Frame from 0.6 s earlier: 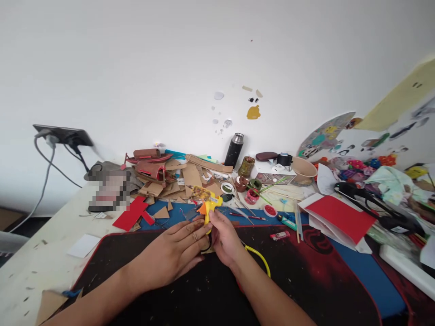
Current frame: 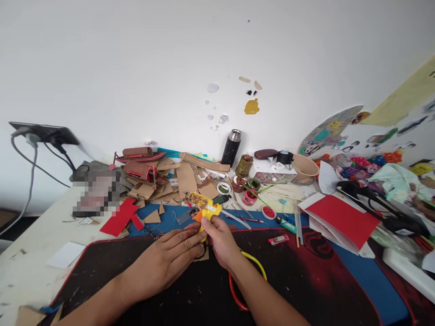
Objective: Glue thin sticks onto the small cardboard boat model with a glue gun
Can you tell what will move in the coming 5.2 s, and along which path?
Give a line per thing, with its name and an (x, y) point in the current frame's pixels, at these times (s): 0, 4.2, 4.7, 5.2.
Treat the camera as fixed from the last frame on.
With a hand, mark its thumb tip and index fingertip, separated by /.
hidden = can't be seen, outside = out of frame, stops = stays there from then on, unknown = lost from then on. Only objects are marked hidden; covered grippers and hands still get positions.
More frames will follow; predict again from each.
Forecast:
yellow hot glue gun: (207, 210) (70, 240) stops
brown and red cardboard boat model: (141, 171) hidden (124, 151) (137, 169)
long creased cardboard strip: (186, 179) (186, 179) (186, 179) (197, 167)
right hand: (201, 217)/(194, 223) (172, 211)/(170, 206) (135, 198)/(132, 192) (179, 177)/(175, 176)

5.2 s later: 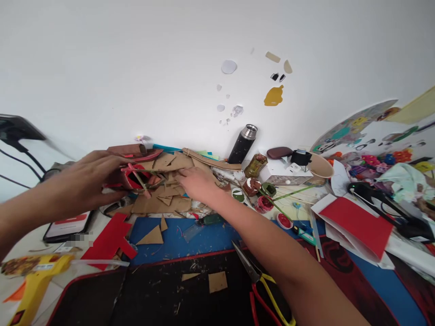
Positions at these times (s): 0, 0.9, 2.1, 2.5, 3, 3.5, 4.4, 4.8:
brown and red cardboard boat model: (129, 178) (158, 202) (149, 209) stops
dark green utility knife: (212, 219) (210, 219) (234, 261) (239, 282) stops
long creased cardboard strip: (203, 170) (211, 176) stops
small cardboard square: (217, 282) (217, 282) (217, 282) (221, 282) (194, 269) hidden hidden hidden
clear plastic ruler: (193, 231) (193, 231) (209, 222) (210, 236) stops
left hand: (129, 187)/(133, 168) (149, 202)/(166, 185) (204, 232)/(207, 224) (220, 292)/(219, 274) (198, 275)/(190, 268) (188, 242)/(188, 235) (190, 258)/(199, 243) (189, 259)/(198, 244)
right hand: (181, 181)/(176, 179) (209, 225)/(203, 215) (237, 274)/(234, 258) (247, 259)/(242, 254) (246, 246)/(248, 240) (247, 216)/(246, 215) (204, 199)/(214, 176) (211, 190)/(214, 186)

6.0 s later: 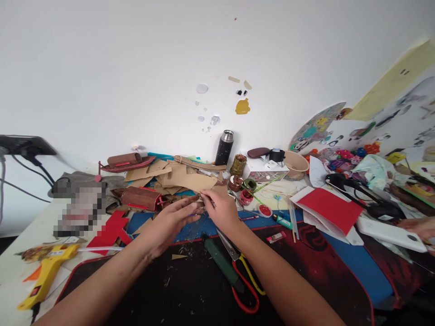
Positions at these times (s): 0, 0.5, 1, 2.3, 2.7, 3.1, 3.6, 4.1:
long creased cardboard strip: (194, 185) (194, 190) (171, 209) (146, 226) (152, 227) (158, 229) (175, 230) (174, 230)
small red paper scrap: hidden hidden hidden (215, 223) (240, 215) (245, 205) (243, 215) (243, 215)
left hand: (200, 203)/(204, 200) (190, 188)/(188, 186) (175, 210)/(170, 205) (174, 231)/(160, 244) unknown
right hand: (203, 195)/(199, 192) (220, 216)/(218, 213) (211, 213)/(205, 212) (217, 217)/(218, 226) (241, 212)/(241, 218) (241, 208)/(238, 205) (198, 245)/(201, 248) (197, 245)/(199, 250)

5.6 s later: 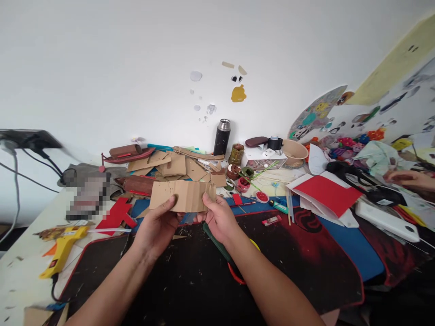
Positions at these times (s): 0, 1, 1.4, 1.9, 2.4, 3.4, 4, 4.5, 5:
long creased cardboard strip: (183, 197) (176, 193) (180, 195) (176, 200) (180, 190) (199, 197) (202, 199) (199, 203) (203, 200)
left hand: (178, 195)/(177, 191) (175, 191)/(167, 198) (172, 194)/(165, 203) (178, 198)/(167, 221) (181, 196)/(177, 205) (193, 199)/(189, 209) (204, 206)/(198, 208) (200, 204)/(199, 212) (207, 210)/(206, 210)
right hand: (204, 194)/(198, 199) (205, 188)/(199, 196) (203, 188)/(195, 196) (206, 189)/(205, 188) (190, 199)/(191, 205) (208, 193)/(207, 208) (213, 191)/(211, 206) (211, 193)/(208, 209) (215, 190)/(204, 200)

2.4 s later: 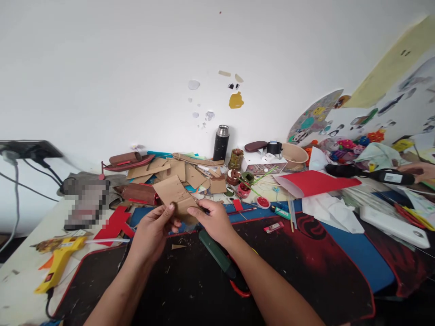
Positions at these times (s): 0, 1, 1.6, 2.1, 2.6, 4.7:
brown and red cardboard boat model: (139, 195) (139, 195) (139, 195) (139, 195) (139, 195) (141, 183)
long creased cardboard strip: (178, 198) (197, 204) (201, 207) (198, 211) (202, 208) (202, 210)
left hand: (179, 205)/(175, 213) (191, 208)/(188, 217) (202, 214)/(197, 216) (198, 212)/(198, 220) (206, 218)/(205, 218) (136, 192)/(143, 173)
right hand: (188, 207)/(190, 213) (207, 201)/(206, 216) (212, 198)/(211, 214) (210, 200)/(207, 217) (214, 197)/(203, 207) (212, 196)/(200, 203)

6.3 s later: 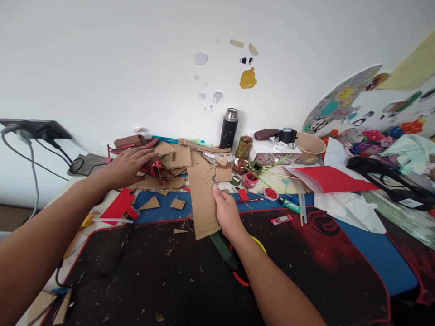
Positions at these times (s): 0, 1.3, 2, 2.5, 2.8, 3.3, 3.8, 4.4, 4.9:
long creased cardboard strip: (203, 200) (206, 193) (193, 181) (203, 178) (197, 169) (197, 170) (191, 169) (202, 174) (200, 175)
left hand: (142, 174)/(154, 153) (204, 195)/(197, 203) (196, 195)/(193, 196) (206, 201)/(203, 202) (199, 196)/(194, 197) (197, 195)/(190, 198) (195, 194)/(190, 196) (202, 195)/(197, 198) (200, 195)/(193, 199)
right hand: (214, 185)/(201, 192) (220, 185)/(217, 202) (211, 187)/(208, 201) (218, 185)/(218, 202) (207, 187)/(205, 200) (208, 187)/(204, 198) (203, 190)/(203, 203) (206, 187)/(208, 202) (206, 187)/(204, 194)

